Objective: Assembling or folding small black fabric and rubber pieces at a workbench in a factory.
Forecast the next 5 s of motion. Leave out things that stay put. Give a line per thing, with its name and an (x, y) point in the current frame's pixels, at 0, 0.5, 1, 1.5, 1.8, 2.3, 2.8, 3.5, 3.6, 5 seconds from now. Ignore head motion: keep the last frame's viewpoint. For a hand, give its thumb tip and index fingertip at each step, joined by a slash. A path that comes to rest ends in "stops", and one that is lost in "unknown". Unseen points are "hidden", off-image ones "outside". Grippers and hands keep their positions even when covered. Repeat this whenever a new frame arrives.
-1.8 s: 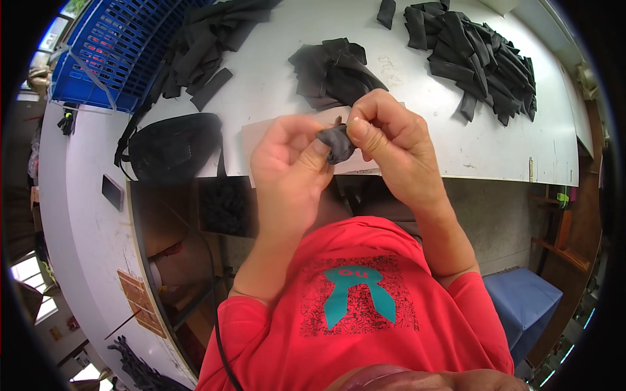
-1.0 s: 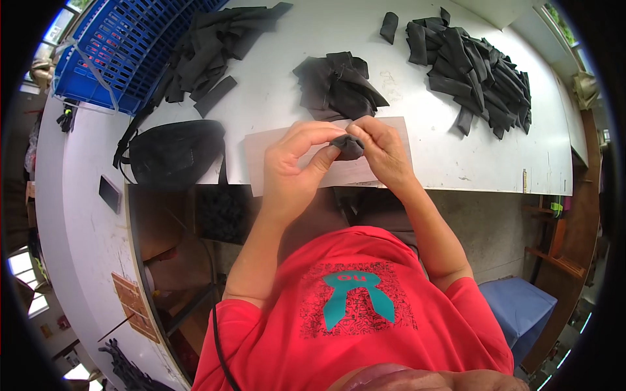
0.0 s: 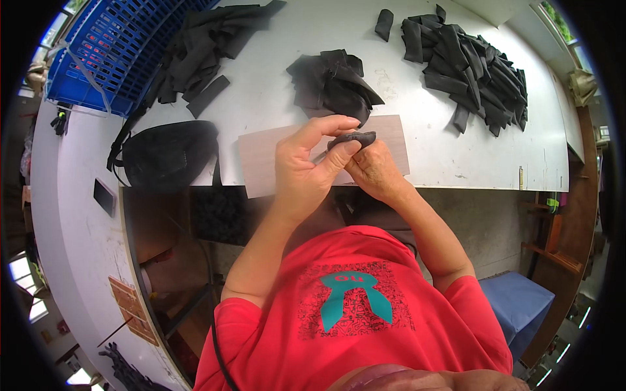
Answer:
black fabric sleeve: (352, 140) (328, 131) hidden hidden hidden hidden hidden hidden hidden hidden
black fabric sleeve: hidden hidden (277, 73) (343, 178) (366, 164) (361, 162) (361, 159) (363, 162) (368, 160) (337, 181)
left hand: (358, 148)/(353, 128) (298, 117)/(309, 109) (272, 93)/(264, 94) (319, 180)/(312, 161) (349, 204)/(344, 181) (350, 197)/(348, 186) (341, 192)/(335, 182) (346, 192)/(343, 184) (345, 189)/(342, 181) (324, 180)/(320, 178)
right hand: (336, 156)/(340, 151) (330, 155)/(346, 156) (371, 159)/(361, 176) (351, 175)/(337, 174) (373, 162)/(362, 167) (368, 161)/(360, 165) (367, 163)/(358, 165) (370, 162)/(362, 165) (364, 169)/(357, 171) (342, 189)/(345, 180)

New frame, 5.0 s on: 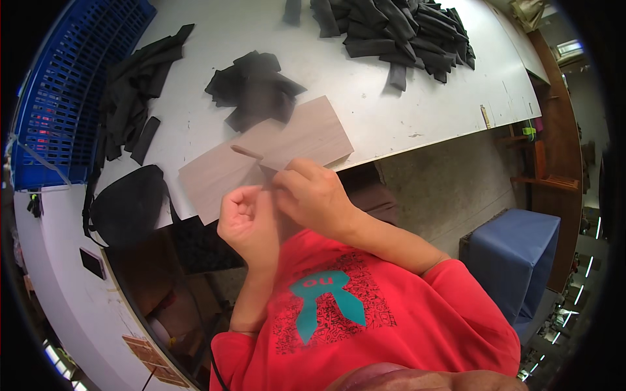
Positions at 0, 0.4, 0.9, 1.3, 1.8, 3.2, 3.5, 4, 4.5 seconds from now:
black fabric sleeve: (274, 186) (258, 181) (287, 233) (272, 188) (248, 152) (269, 143) (243, 157) hidden hidden
black fabric sleeve: hidden hidden hidden hidden hidden hidden hidden (232, 88) (209, 179)
left hand: (261, 189)/(256, 188) (260, 199)/(250, 182) (281, 236)/(286, 196) (262, 188)/(258, 175) (225, 155)/(230, 133) (264, 151)/(253, 133) (205, 163)/(217, 151) (212, 87)/(204, 92) (177, 211)/(182, 202)
right hand: (281, 192)/(281, 182) (276, 193)/(279, 199) (287, 200)/(291, 208) (275, 177)/(282, 173) (246, 132)/(257, 147) (258, 162)/(270, 157) (251, 167)/(269, 156) (343, 66)/(320, 95) (231, 188)/(230, 204)

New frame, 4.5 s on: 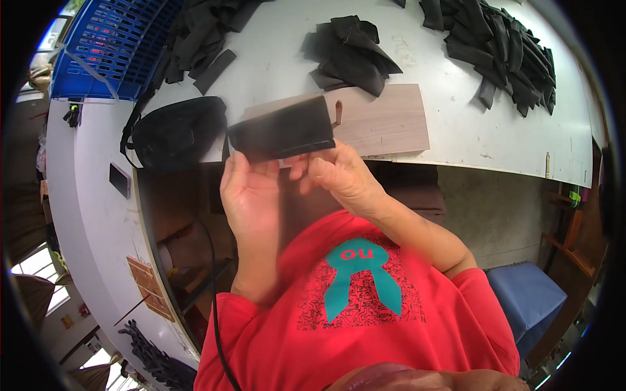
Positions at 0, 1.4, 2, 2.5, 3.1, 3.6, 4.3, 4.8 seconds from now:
black fabric sleeve: (283, 130) (346, 142) (343, 154) (317, 141) (329, 202) (348, 151) (345, 118) (341, 109)
left hand: (234, 153)/(242, 145) (332, 153)/(331, 151) (332, 159)/(328, 160) (325, 165)/(315, 143) (328, 195)/(339, 157) (305, 133)/(317, 123) (331, 114)/(331, 87) (364, 118)/(356, 102)
right hand: (308, 147)/(299, 163) (342, 180)/(354, 153) (348, 159)/(349, 157) (343, 156)/(343, 156) (347, 160)/(341, 170) (350, 116)/(354, 131) (348, 106)/(354, 109) (342, 124)/(354, 122)

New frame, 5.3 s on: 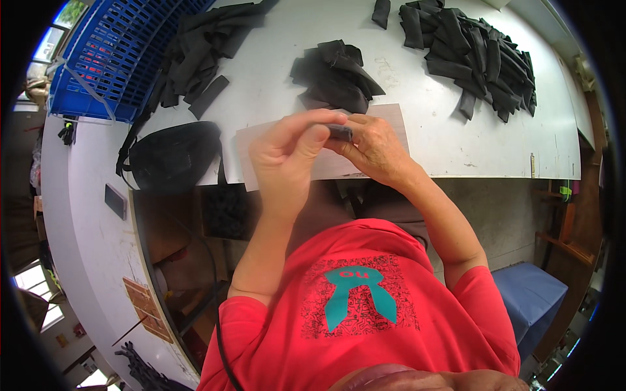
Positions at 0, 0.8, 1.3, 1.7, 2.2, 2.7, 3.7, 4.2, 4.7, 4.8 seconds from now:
black fabric sleeve: (337, 133) (449, 5) hidden hidden hidden hidden hidden hidden hidden hidden
black fabric sleeve: hidden hidden (264, 65) (235, 108) (300, 167) (333, 174) (335, 156) (342, 183) (319, 132) (321, 137)
left hand: (321, 130)/(326, 113) (287, 66)/(276, 62) (251, 70)/(245, 73) (223, 119)/(218, 106) (272, 176)/(266, 168) (320, 167)/(320, 169) (311, 163)/(309, 153) (329, 171)/(325, 155) (295, 124)/(312, 112) (306, 138)/(320, 123)
right hand: (329, 143)/(344, 141) (439, 21)/(395, 45) (354, 153)/(345, 177) (286, 166)/(286, 182) (299, 165)/(303, 167) (337, 182)/(344, 164) (333, 168)/(334, 177) (346, 163)/(347, 168) (326, 119)/(332, 136) (328, 127)/(333, 143)

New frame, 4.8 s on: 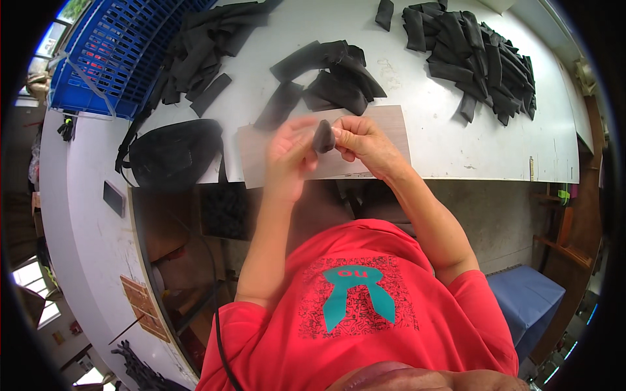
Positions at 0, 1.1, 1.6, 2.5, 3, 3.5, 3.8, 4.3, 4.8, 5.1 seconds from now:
black fabric sleeve: (324, 137) (341, 126) (460, 14) hidden hidden hidden hidden hidden hidden hidden
black fabric sleeve: (279, 106) (279, 106) (282, 106) (321, 173) (340, 177) (336, 176) (339, 167) (345, 164) (329, 162) (324, 156)
left hand: (309, 138)/(322, 123) (350, 135)/(345, 124) (260, 111)/(245, 108) (299, 183)/(299, 175) (321, 176)/(322, 182) (332, 180)/(329, 184) (326, 176)/(327, 177) (328, 181)/(329, 181) (318, 189)/(311, 167) (306, 171)/(302, 159)
right hand: (330, 128)/(335, 144) (324, 149)/(331, 144) (440, 34)/(411, 44) (321, 183)/(320, 181) (343, 177)/(357, 180) (351, 183)/(352, 173) (351, 175)/(352, 173) (337, 182)/(344, 176) (334, 182)/(335, 176) (326, 172)/(327, 184)

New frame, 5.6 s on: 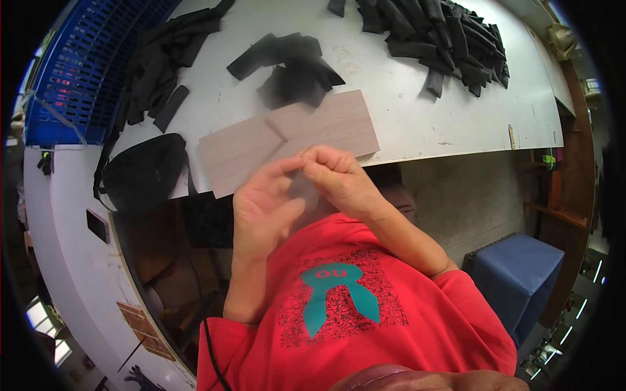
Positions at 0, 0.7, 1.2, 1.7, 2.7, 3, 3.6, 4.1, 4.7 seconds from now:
black fabric sleeve: (304, 191) (277, 142) (277, 133) (268, 133) (280, 122) (283, 125) (260, 139) (267, 101) hidden
black fabric sleeve: (252, 57) (252, 57) (252, 57) (252, 57) (252, 57) (252, 57) (252, 57) (252, 57) (210, 100)
left hand: (299, 205)/(298, 166) (252, 138)/(266, 117) (253, 130)/(261, 114) (257, 136)/(252, 115) (293, 135)/(288, 126) (296, 136)/(292, 128) (224, 143)/(237, 130) (219, 92)/(227, 82) (201, 123)/(196, 121)
right hand: (306, 167)/(303, 174) (281, 119)/(291, 139) (277, 120)/(287, 135) (271, 115)/(279, 130) (278, 146)/(285, 139) (280, 146)/(290, 144) (275, 145)/(288, 138) (274, 129)/(291, 133) (293, 184)/(291, 187)

